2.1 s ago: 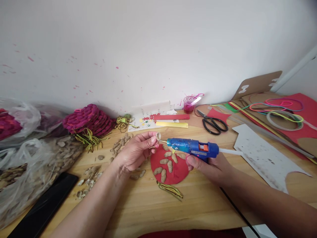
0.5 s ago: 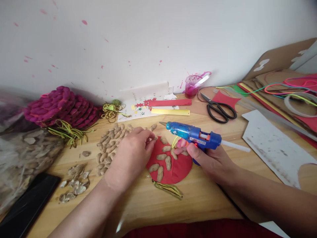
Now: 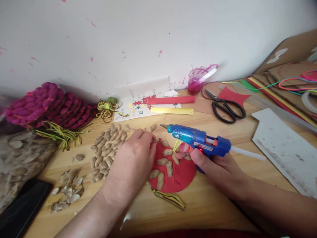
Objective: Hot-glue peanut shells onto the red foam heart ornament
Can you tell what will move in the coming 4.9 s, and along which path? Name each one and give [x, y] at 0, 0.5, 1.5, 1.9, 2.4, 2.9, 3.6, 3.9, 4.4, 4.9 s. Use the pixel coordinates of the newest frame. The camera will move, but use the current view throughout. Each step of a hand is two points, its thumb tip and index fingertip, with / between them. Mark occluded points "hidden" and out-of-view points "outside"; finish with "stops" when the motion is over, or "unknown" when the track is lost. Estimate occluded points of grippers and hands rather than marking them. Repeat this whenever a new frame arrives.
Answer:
left hand: [151, 142]/[154, 143] [153, 142]/[154, 145] [153, 141]/[155, 141] [153, 141]/[157, 142] [147, 139]/[149, 142] [149, 155]/[161, 146] [146, 142]/[153, 139] [148, 141]/[152, 140] [154, 141]/[157, 143] [149, 142]/[155, 141]
right hand: [190, 153]/[183, 158] [189, 153]/[182, 157] [188, 153]/[181, 157] [188, 154]/[180, 156] [188, 156]/[179, 153] [188, 155]/[179, 152] [188, 153]/[180, 154] [188, 154]/[180, 152] [187, 155]/[179, 152] [187, 148]/[180, 155]

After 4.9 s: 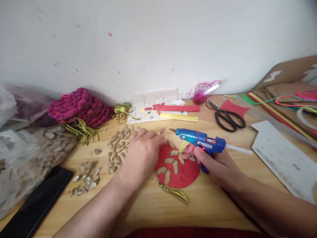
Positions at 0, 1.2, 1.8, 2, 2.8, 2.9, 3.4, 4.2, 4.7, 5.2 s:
blue hot glue gun: [201, 140] [202, 141] [206, 139] [211, 132] [210, 128] [208, 127] [205, 128] [203, 128] [209, 125] [210, 127]
left hand: [161, 142]/[165, 142] [162, 154]/[164, 150] [162, 154]/[166, 151] [162, 155]/[165, 151] [159, 153]/[167, 148] stops
right hand: [195, 148]/[188, 155] [195, 146]/[191, 152] [201, 144]/[194, 147] [207, 132]/[201, 140] [208, 126]/[198, 138] [207, 127]/[197, 138] [202, 129]/[195, 138] [200, 128]/[193, 138] [207, 126]/[196, 136] [207, 127]/[196, 137]

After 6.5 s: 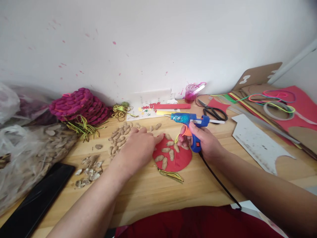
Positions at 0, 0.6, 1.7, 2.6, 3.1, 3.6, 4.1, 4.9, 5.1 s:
long peanut shell half: [158, 126] [158, 126] [158, 126] [158, 126] [158, 126] [158, 126] [157, 126] [157, 135] [159, 136]
left hand: [153, 143]/[163, 138] [152, 144]/[162, 139] [155, 135]/[153, 138] [158, 135]/[158, 136] [160, 134]/[161, 137] [149, 122]/[149, 124] [155, 125]/[158, 125] [157, 135]/[156, 135] [158, 138]/[156, 139]

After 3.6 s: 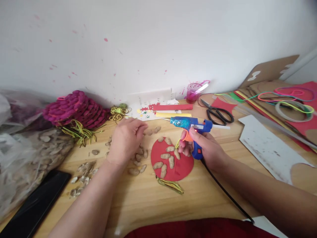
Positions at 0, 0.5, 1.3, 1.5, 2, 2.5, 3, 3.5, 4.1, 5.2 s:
long peanut shell half: [158, 129] [156, 129] [156, 140] [158, 141] stops
left hand: [147, 126]/[147, 128] [153, 129]/[157, 128] [156, 140]/[155, 140] [157, 143]/[155, 144] [156, 141]/[153, 143] [153, 142]/[155, 144] [155, 142]/[156, 143] [155, 141]/[156, 144] [156, 142]/[157, 145] [154, 138]/[155, 139]

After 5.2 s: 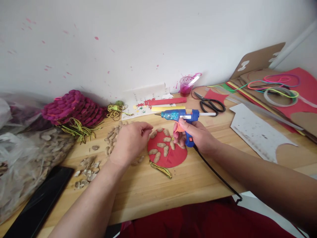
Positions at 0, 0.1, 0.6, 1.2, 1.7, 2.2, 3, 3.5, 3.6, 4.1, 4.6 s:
blue hot glue gun: [180, 116] [180, 116] [180, 117] [185, 113] [190, 119] stops
long peanut shell half: [154, 134] [154, 133] [155, 133] [152, 129] [150, 119] [151, 120] [152, 121] [152, 121] [151, 121] [150, 120] [149, 118]
left hand: [150, 130]/[151, 132] [153, 132]/[153, 133] [154, 135]/[153, 138] [154, 130]/[151, 132] [150, 120]/[147, 126] [151, 122]/[150, 126] [152, 122]/[150, 127] [151, 122]/[149, 127] [151, 122]/[149, 126] [150, 121]/[148, 124] [149, 120]/[146, 123]
right hand: [178, 118]/[177, 132] [178, 118]/[177, 132] [178, 118]/[176, 132] [182, 116]/[178, 130] [189, 124]/[182, 137] [188, 125]/[184, 138] [188, 124]/[185, 139] stops

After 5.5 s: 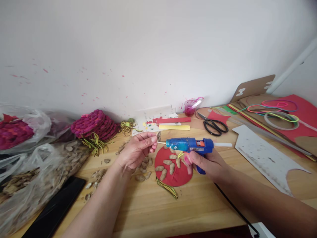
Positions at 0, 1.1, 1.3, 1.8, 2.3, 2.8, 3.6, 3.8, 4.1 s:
blue hot glue gun: [190, 145] [190, 145] [191, 145] [191, 145] [189, 138] [186, 140] stops
long peanut shell half: [158, 136] [157, 135] [157, 135] [157, 135] [157, 140] [162, 148] stops
left hand: [158, 139]/[156, 138] [156, 138]/[154, 138] [156, 138]/[155, 137] [156, 138]/[155, 137] [159, 142]/[155, 142] [161, 151]/[161, 153] stops
right hand: [189, 153]/[189, 166] [189, 153]/[188, 165] [189, 153]/[189, 165] [189, 153]/[189, 164] [185, 139]/[182, 152] [182, 141]/[179, 153] stops

